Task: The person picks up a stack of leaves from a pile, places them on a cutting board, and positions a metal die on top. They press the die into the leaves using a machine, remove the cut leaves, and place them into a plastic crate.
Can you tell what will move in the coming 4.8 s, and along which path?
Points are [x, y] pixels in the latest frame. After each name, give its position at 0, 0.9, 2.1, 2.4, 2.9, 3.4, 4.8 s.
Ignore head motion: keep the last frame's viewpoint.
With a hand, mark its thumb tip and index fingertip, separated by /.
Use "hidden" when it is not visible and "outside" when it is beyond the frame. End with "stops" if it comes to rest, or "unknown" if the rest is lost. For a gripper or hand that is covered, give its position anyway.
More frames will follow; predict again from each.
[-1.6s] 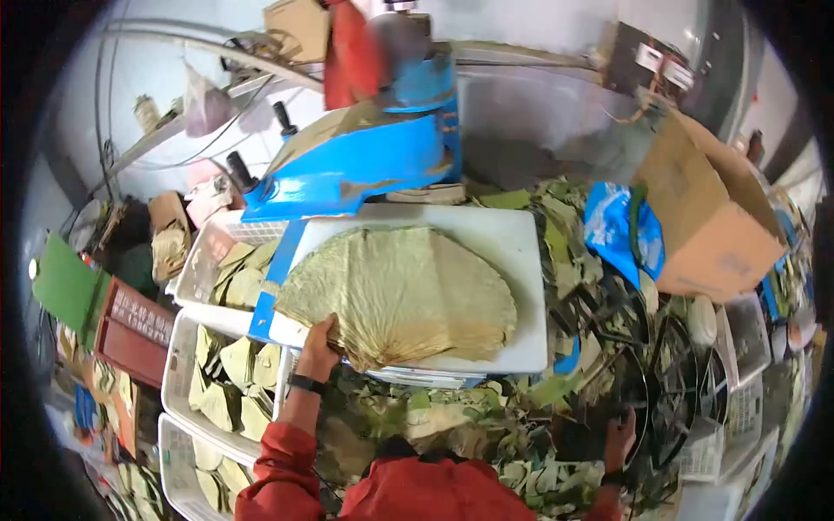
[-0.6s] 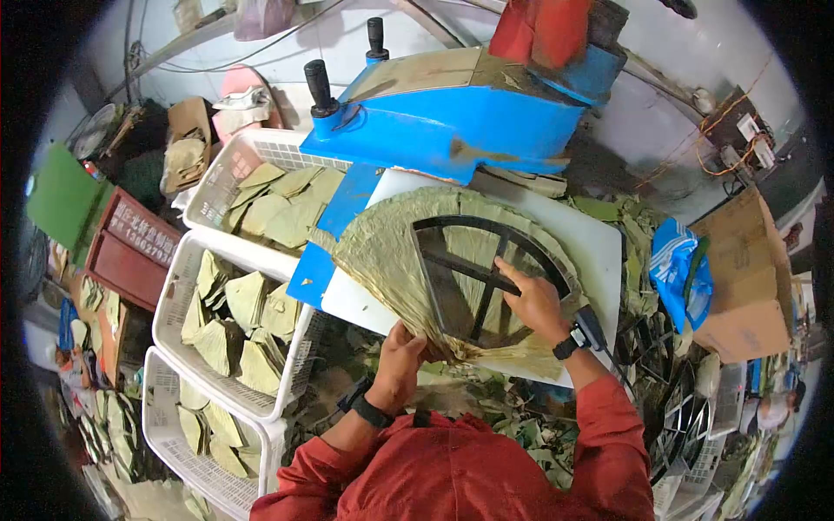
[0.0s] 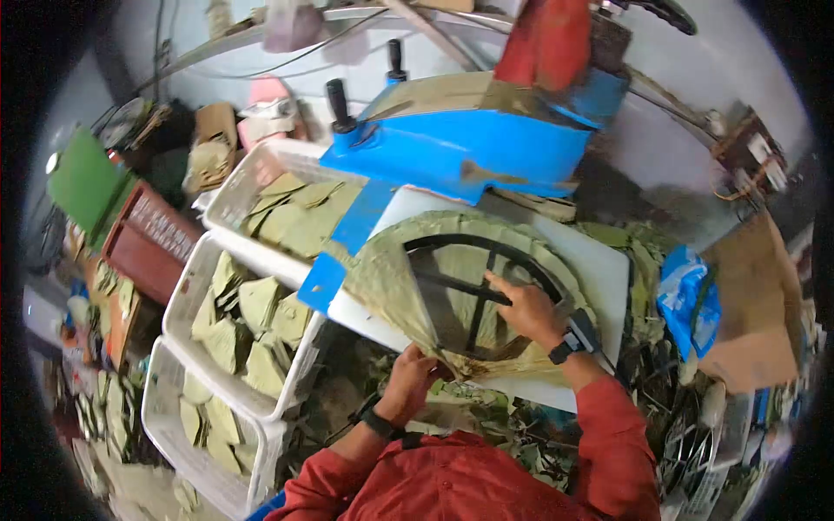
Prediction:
first stack of lotus leaves: [463, 293] [469, 292] [484, 296] stops
blue press swing arm: [463, 133] [463, 133] [467, 152] [446, 167] [472, 223] [496, 251] [464, 137]
left hand: [436, 359]/[442, 346] [376, 265]/[378, 249] [318, 78]/[352, 88] [297, 120]/[334, 130] [338, 164]/[356, 155] [385, 232]/[398, 199] [421, 361]/[428, 349]
right hand: [504, 304]/[489, 272] [505, 303]/[491, 268] [452, 363]/[467, 331] [457, 367]/[477, 334] [521, 307]/[492, 290] [598, 338]/[586, 315] [474, 374]/[480, 338]

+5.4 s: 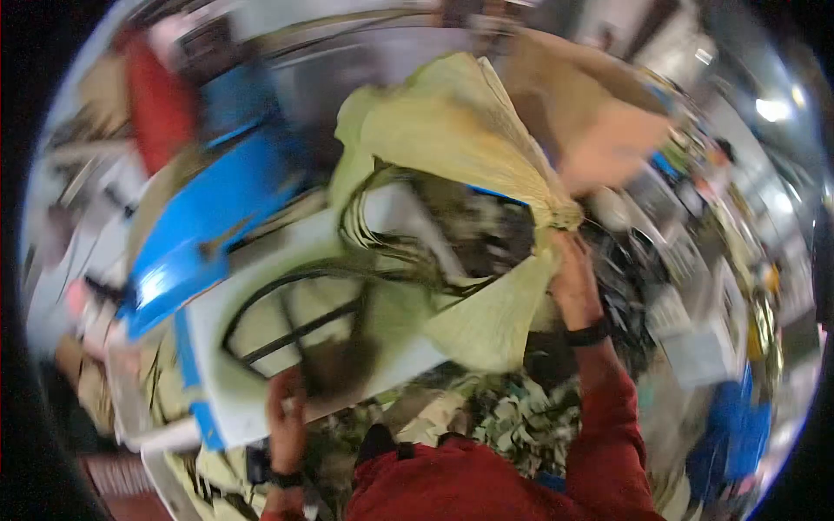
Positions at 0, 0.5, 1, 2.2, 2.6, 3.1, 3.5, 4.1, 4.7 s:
first stack of lotus leaves: [297, 332] [297, 332] [297, 332] [311, 347] [334, 376] [305, 459] [283, 513] outside outside
large black fan-shaped metal die: [297, 332] [297, 332] [301, 353] [583, 323] hidden hidden hidden hidden hidden
first bunch of leaf offcuts: [463, 208] [672, 368] hidden hidden hidden hidden hidden hidden hidden
left hand: [298, 396]/[293, 374] [302, 381]/[283, 360] [331, 418]/[311, 406] [276, 350]/[257, 303] [310, 386]/[269, 344] [285, 504]/[271, 490] outside outside outside
right hand: [547, 248]/[543, 238] [680, 392]/[688, 384] [566, 317]/[556, 306] [576, 340]/[579, 338] [458, 387]/[446, 380] [335, 476]/[318, 459] [268, 514]/[257, 505] outside unknown

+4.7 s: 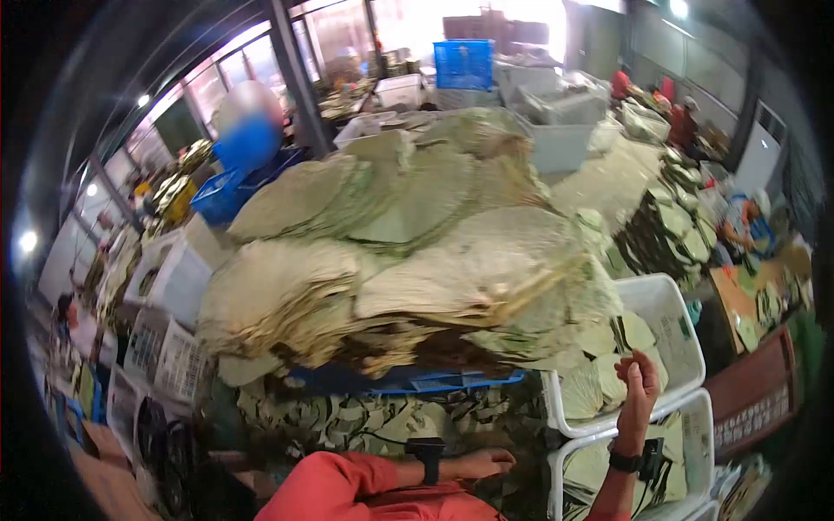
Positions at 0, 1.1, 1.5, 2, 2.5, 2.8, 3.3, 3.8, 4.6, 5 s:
second stack of lotus leaves: [463, 267] [449, 223] [436, 220] [426, 170] [422, 259] [409, 269] [554, 263] [751, 472] hidden outside
left hand: [508, 465]/[515, 464] [453, 301]/[453, 275] [432, 280]/[434, 272] [403, 238]/[406, 229] [464, 307]/[468, 289] [461, 324]/[472, 307] [515, 388]/[544, 354] [641, 464]/[663, 457] outside outside
right hand: [632, 367]/[632, 354] [478, 270]/[476, 259] [512, 291]/[510, 291] [482, 292]/[486, 292] [459, 275]/[449, 279] [473, 289]/[455, 296] [603, 369]/[591, 356] outside outside [200, 508]/[198, 508]

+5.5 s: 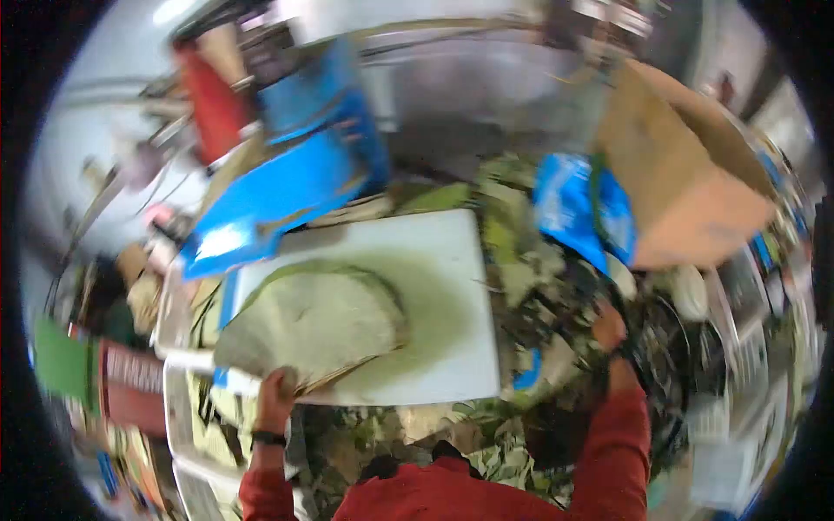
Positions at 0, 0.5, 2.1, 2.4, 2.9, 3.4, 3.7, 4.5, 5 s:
blue press swing arm: [267, 202] [267, 202] [281, 258] [294, 281] [328, 289] [331, 281] [283, 274] [270, 200] [270, 200]
second stack of lotus leaves: [313, 326] [290, 332] [311, 334] stops
smaller black fan-shaped metal die: [580, 297] [536, 299] [317, 327] stops
second bunch of leaf offcuts: hidden hidden hidden hidden hidden hidden hidden [291, 308] [667, 457]
left hand: [288, 382]/[286, 374] [288, 380]/[295, 382] [140, 288]/[139, 274] [159, 316]/[167, 302] [192, 346]/[199, 319] [183, 357]/[185, 337] [283, 428]/[282, 406] [265, 385]/[267, 376] [304, 358]/[300, 335]
right hand: [601, 320]/[605, 306] [570, 336]/[579, 329] [218, 349]/[222, 332] [260, 365]/[248, 352] [337, 361]/[325, 329] [329, 356]/[323, 343] [221, 373]/[221, 353] [313, 340]/[325, 332] [670, 501]/[670, 498]

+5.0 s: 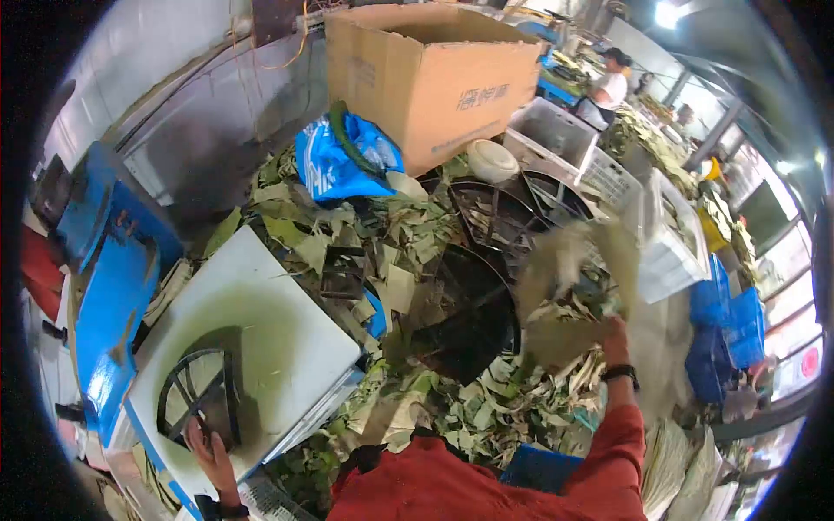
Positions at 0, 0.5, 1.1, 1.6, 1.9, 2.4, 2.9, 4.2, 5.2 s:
second stack of lotus leaves: [202, 397] [202, 397] [202, 397] [209, 393] [217, 395] [251, 430] outside hidden hidden
smaller black fan-shaped metal die: [199, 395] [195, 404] [181, 406] [444, 252] [395, 251] hidden hidden hidden hidden
left hand: [211, 433]/[193, 416] [211, 425]/[209, 435] [205, 437]/[195, 427] [188, 411]/[175, 393] [187, 395]/[165, 371] [226, 436]/[189, 410] outside outside [585, 519]/outside
right hand: [614, 317]/[611, 314] [400, 321]/[393, 312] [207, 406]/[201, 396] [450, 245]/[453, 239] [415, 230]/[413, 216] [313, 437]/[315, 436] outside unknown

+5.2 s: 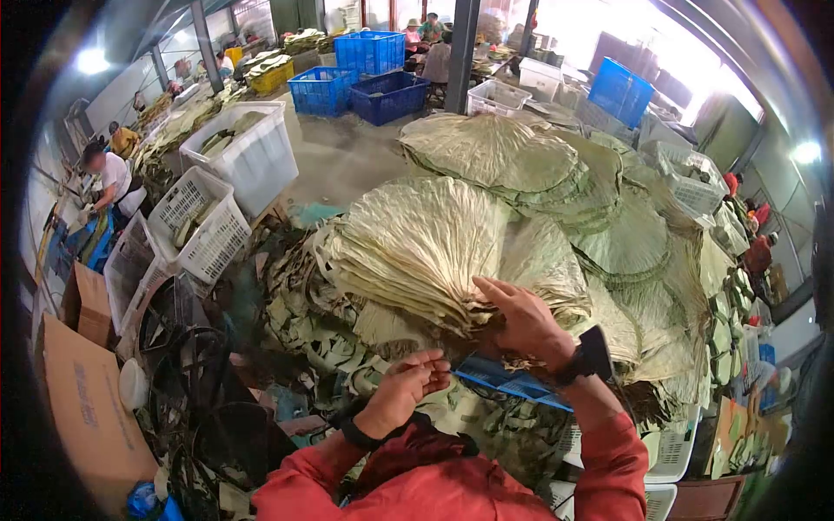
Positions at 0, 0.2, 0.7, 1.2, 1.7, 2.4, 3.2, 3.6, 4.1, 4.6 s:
large black fan-shaped metal die: hidden hidden hidden hidden hidden hidden [215, 431] outside outside outside
third stack of lotus leaves: [417, 247] [432, 254] [579, 172] outside outside hidden outside outside outside outside
left hand: [425, 371]/[437, 355] [426, 360]/[437, 339] [521, 398]/[540, 392] outside outside unknown
right hand: [490, 335]/[480, 275] [498, 293]/[499, 280] [640, 230]/[631, 219] outside outside unknown

